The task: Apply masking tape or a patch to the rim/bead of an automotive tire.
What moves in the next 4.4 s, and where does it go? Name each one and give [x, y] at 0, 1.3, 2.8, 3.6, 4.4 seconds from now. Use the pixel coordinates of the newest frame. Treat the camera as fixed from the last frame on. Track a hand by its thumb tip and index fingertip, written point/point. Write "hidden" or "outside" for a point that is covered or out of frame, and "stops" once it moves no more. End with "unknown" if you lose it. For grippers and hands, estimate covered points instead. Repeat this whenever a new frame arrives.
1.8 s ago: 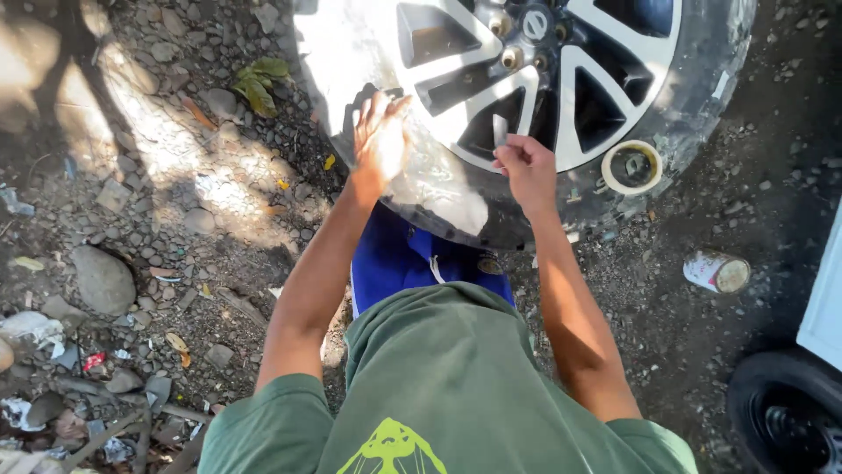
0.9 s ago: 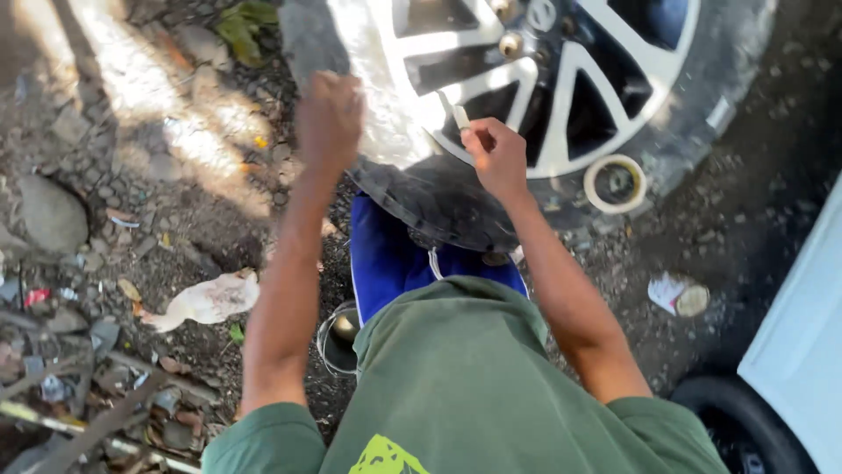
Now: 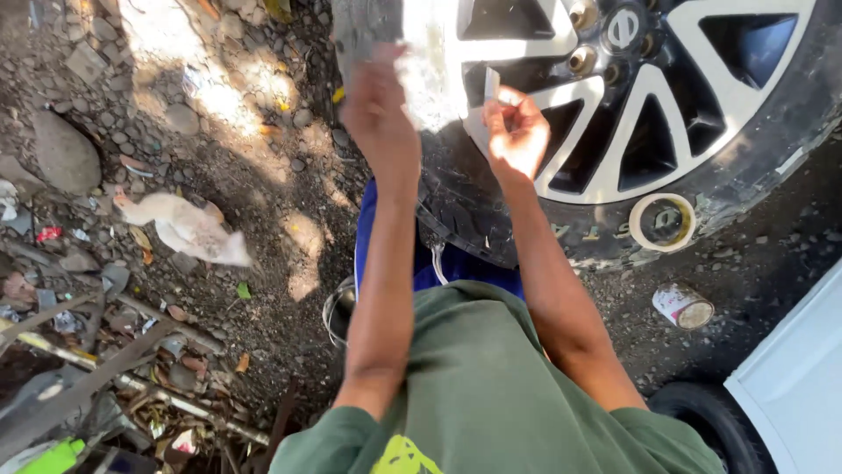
small metal cutter blade: [492, 84] [467, 65] [463, 71] [467, 83] hidden
left hand: [379, 63]/[393, 71] [444, 93]/[458, 62] [455, 103]/[455, 77] [452, 113]/[455, 100] [453, 114]/[459, 88]
right hand: [493, 103]/[496, 93] [465, 81]/[470, 69] [469, 89]/[466, 80] [476, 99]/[477, 84] [481, 115]/[477, 103]

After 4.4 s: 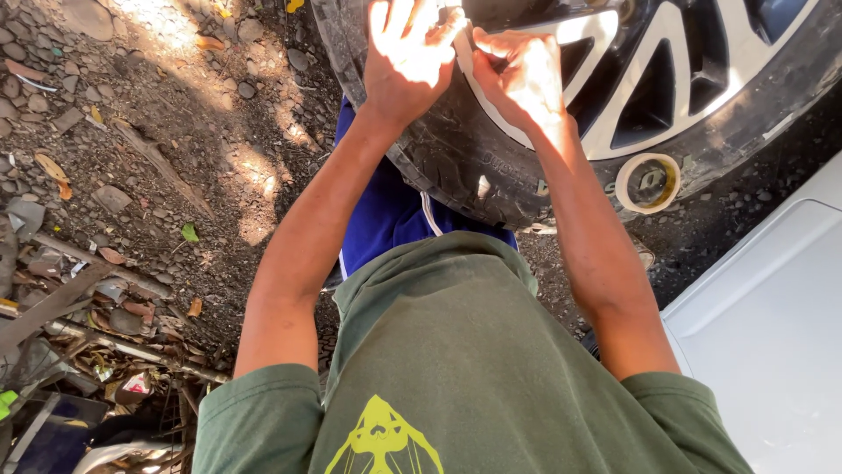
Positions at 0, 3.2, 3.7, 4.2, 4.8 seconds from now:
small metal cutter blade: hidden [587, 56] [574, 161] [612, 151] [638, 119]
right hand: [480, 53]/[476, 37] [589, 81]/[599, 62] [569, 177]/[580, 165] [603, 167]/[612, 165] [635, 137]/[642, 135]

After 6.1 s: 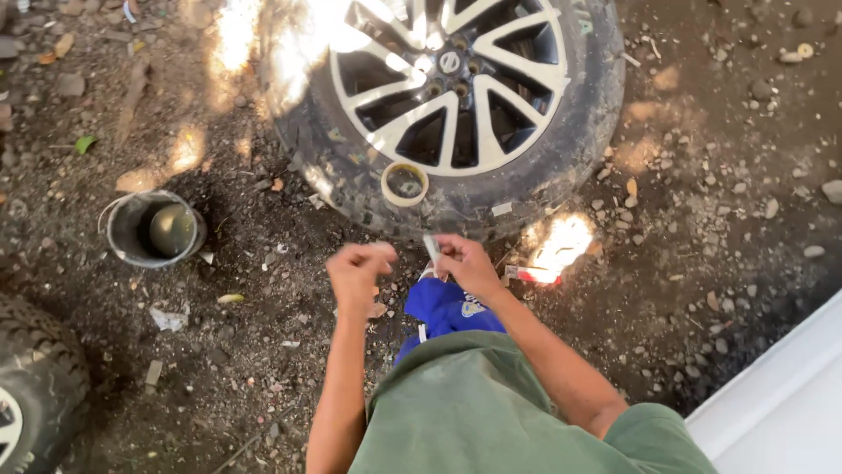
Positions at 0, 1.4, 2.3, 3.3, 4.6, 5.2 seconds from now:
small metal cutter blade: [432, 249] hidden hidden hidden [513, 189] [442, 215]
small scrap of masking tape: [380, 249] [445, 239] [438, 105] [445, 102] [477, 228] [440, 279]
left hand: [381, 256]/[383, 253] [421, 224]/[419, 231] [425, 100]/[421, 111] [425, 99]/[436, 122] [480, 229]/[471, 228] [439, 277]/[437, 265]
right hand: [436, 259]/[430, 242] [584, 331]/[573, 341] [656, 252]/[652, 267] [636, 235]/[628, 246] [530, 183]/[500, 169] [455, 212]/[440, 197]

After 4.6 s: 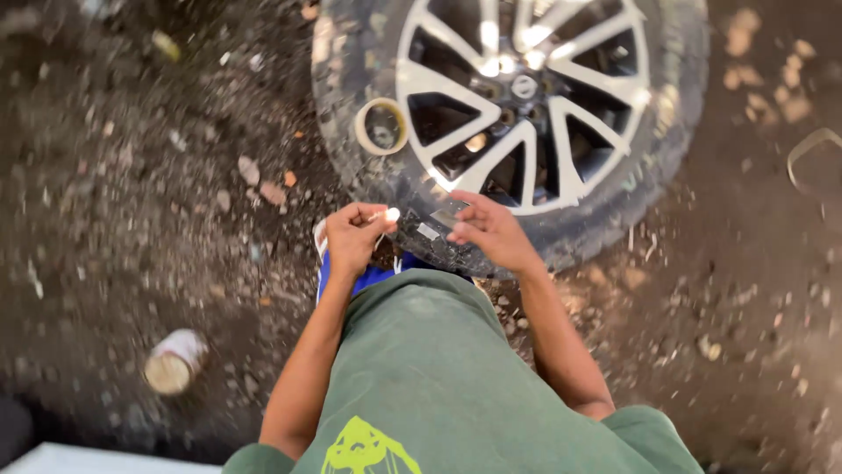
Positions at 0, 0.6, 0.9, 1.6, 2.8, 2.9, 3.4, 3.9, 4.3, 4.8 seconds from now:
roll of masking tape: [382, 126] [382, 126] [382, 126] [382, 126] [382, 126] [382, 126] [370, 119] [327, 156] [191, 95] [92, 122]
small metal cutter blade: [445, 219] [374, 174] [372, 215] [420, 246] hidden hidden hidden hidden hidden hidden
small scrap of masking tape: [389, 215] [320, 218] [324, 232] hidden hidden hidden hidden hidden hidden hidden
left hand: [391, 218]/[386, 210] [320, 214]/[331, 205] [333, 215]/[339, 226] [383, 210]/[400, 215] [419, 197]/[417, 197] [383, 160]/[379, 174] [363, 125]/[343, 103] [314, 165]/[305, 156] [180, 85]/[168, 88] [89, 114]/[96, 114]
right hand: [459, 229]/[454, 194] [385, 183]/[390, 160] [378, 226]/[382, 205] [401, 238]/[410, 223] [462, 226]/[479, 223] [478, 211]/[488, 212] [569, 215]/[562, 216] [582, 397]/[559, 428] outside [79, 52]/[79, 60]

